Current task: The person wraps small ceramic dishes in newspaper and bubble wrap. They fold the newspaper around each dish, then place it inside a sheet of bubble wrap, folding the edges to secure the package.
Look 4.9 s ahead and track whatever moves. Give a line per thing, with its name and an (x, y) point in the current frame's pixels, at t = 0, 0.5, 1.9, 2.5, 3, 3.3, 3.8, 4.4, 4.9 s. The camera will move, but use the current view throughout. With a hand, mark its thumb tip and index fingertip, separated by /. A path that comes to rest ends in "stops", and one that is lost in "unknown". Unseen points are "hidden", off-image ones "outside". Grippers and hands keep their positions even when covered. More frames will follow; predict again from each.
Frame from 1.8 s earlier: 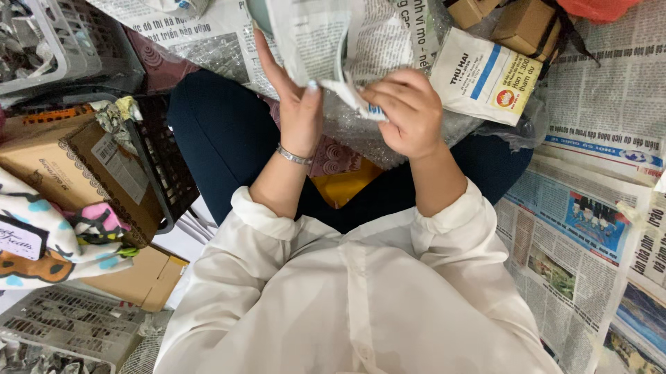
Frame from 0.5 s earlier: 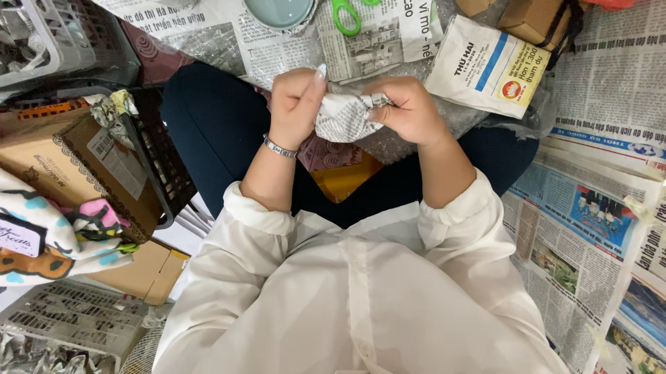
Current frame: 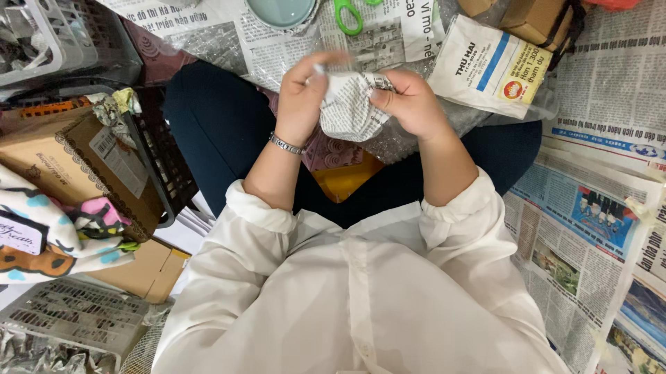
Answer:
newspaper-wrapped ceramic dish: (352, 105) (349, 107) (339, 90) (346, 103) (350, 98) (351, 100) (352, 104) (356, 114) (358, 113)
left hand: (328, 69)/(337, 83) (325, 64)/(334, 67) (293, 56)/(311, 55) (319, 64)/(331, 74) (316, 53)/(334, 54) (322, 56)/(334, 77) (324, 60)/(335, 85) (339, 69)/(341, 93) (334, 64)/(355, 77)
right hand: (371, 93)/(363, 89) (381, 76)/(388, 99) (387, 81)/(372, 51) (361, 100)/(351, 63) (369, 85)/(364, 70) (381, 70)/(366, 64) (380, 71)/(369, 78) (376, 78)/(361, 84) (384, 70)/(364, 75)

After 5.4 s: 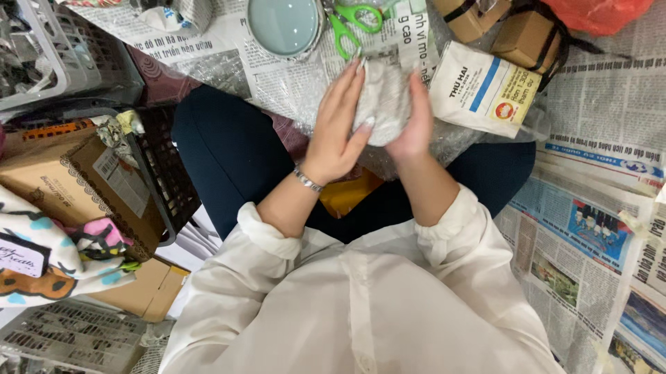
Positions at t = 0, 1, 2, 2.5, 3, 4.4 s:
newspaper-wrapped ceramic dish: (382, 99) (356, 124) (347, 125) (358, 105) (365, 95) (353, 123)
left hand: (363, 120)/(353, 71) (347, 94)/(361, 87) (331, 92)/(345, 87) (305, 81)/(321, 48) (321, 86)/(334, 67) (319, 85)/(339, 105)
right hand: (418, 73)/(393, 55) (381, 88)/(362, 84) (374, 101)/(349, 78) (399, 74)/(375, 64) (410, 73)/(384, 62) (385, 84)/(374, 103)

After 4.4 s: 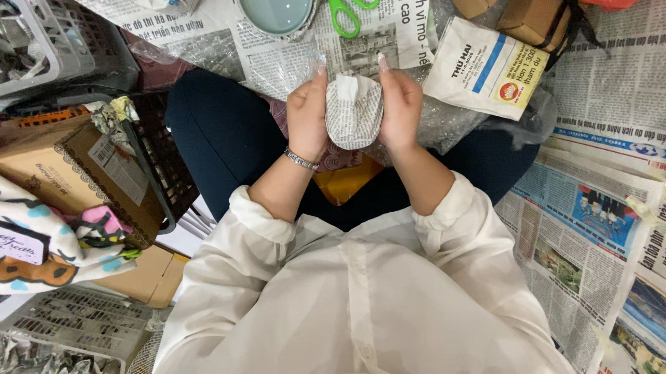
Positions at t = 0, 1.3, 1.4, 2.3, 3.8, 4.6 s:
left hand: (319, 71)/(339, 92) (340, 81)/(339, 106) (338, 82)/(340, 104) (328, 71)/(340, 90) (300, 66)/(312, 94) (316, 82)/(330, 92)
right hand: (387, 69)/(375, 89) (348, 108)/(361, 103) (351, 101)/(361, 107) (368, 79)/(365, 80) (388, 78)/(371, 72) (387, 90)/(385, 97)

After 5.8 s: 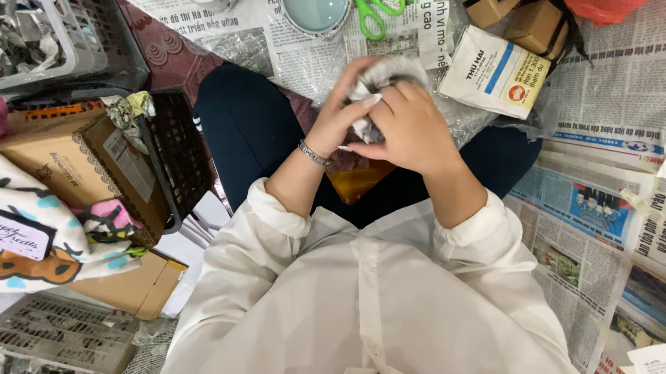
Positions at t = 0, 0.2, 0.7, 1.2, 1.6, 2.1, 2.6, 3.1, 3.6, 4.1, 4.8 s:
newspaper-wrapped ceramic dish: (380, 99) (382, 106) (379, 98) (383, 98) (378, 99) (378, 94) (377, 95) (375, 115) (375, 95) (374, 104) (371, 121)
left hand: (368, 100)/(375, 61) (354, 84)/(388, 69) (364, 81)/(376, 65) (368, 83)/(381, 69) (367, 84)/(377, 70) (362, 81)/(378, 67) (360, 78)/(374, 70) (360, 80)/(379, 70) (336, 67)/(377, 54) (370, 98)/(376, 52) (372, 113)/(379, 84)
right hand: (354, 148)/(374, 114) (353, 154)/(372, 119) (355, 141)/(369, 110) (350, 150)/(372, 137) (350, 154)/(367, 139) (346, 142)/(369, 109) (350, 141)/(370, 108) (362, 160)/(359, 93) (369, 132)/(390, 50) (371, 163)/(389, 59) (366, 158)/(351, 92)

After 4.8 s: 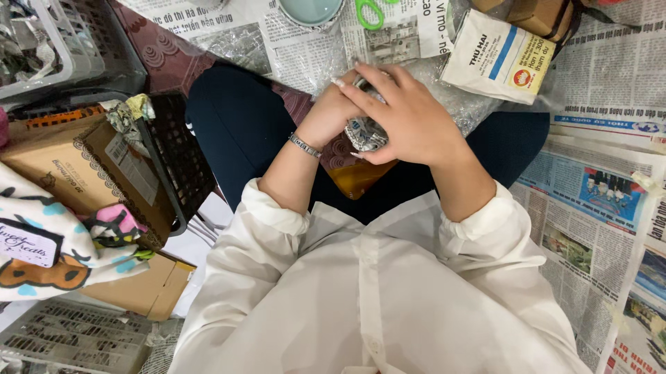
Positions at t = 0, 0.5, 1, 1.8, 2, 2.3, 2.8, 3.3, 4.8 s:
newspaper-wrapped ceramic dish: (369, 114) (381, 82) (366, 65) outside outside outside outside stops
stack of pale blue ceramic dishes: (310, 4) (310, 4) outside (255, 9) (248, 9) (247, 10) (243, 8) (250, 8) (250, 8)
left hand: (370, 106)/(376, 75) (348, 76)/(353, 34) outside (244, 12)/outside (239, 14)/outside (241, 15)/(224, 8) (248, 22)/(193, 6) (377, 73)/(382, 32) (353, 54)/(350, 66)
right hand: (365, 154)/(344, 86) (374, 122)/(381, 52) (352, 102)/(361, 28) (312, 33)/outside (301, 27)/outside (300, 23)/outside (327, 46)/outside (433, 41)/(461, 6) (431, 54)/(449, 23)

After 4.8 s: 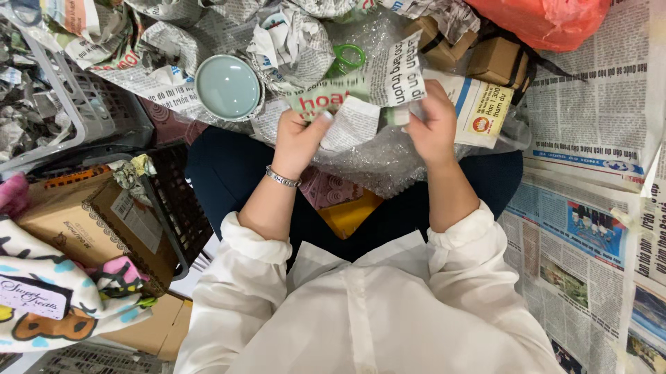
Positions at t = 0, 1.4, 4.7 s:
newspaper sheet with green photo: (354, 93) (369, 112) (374, 92)
left hand: (326, 115)/(324, 125) (308, 96)/(307, 84) outside
right hand: (396, 111)/(407, 85) (435, 92)/(434, 82) (424, 94)/(429, 84)

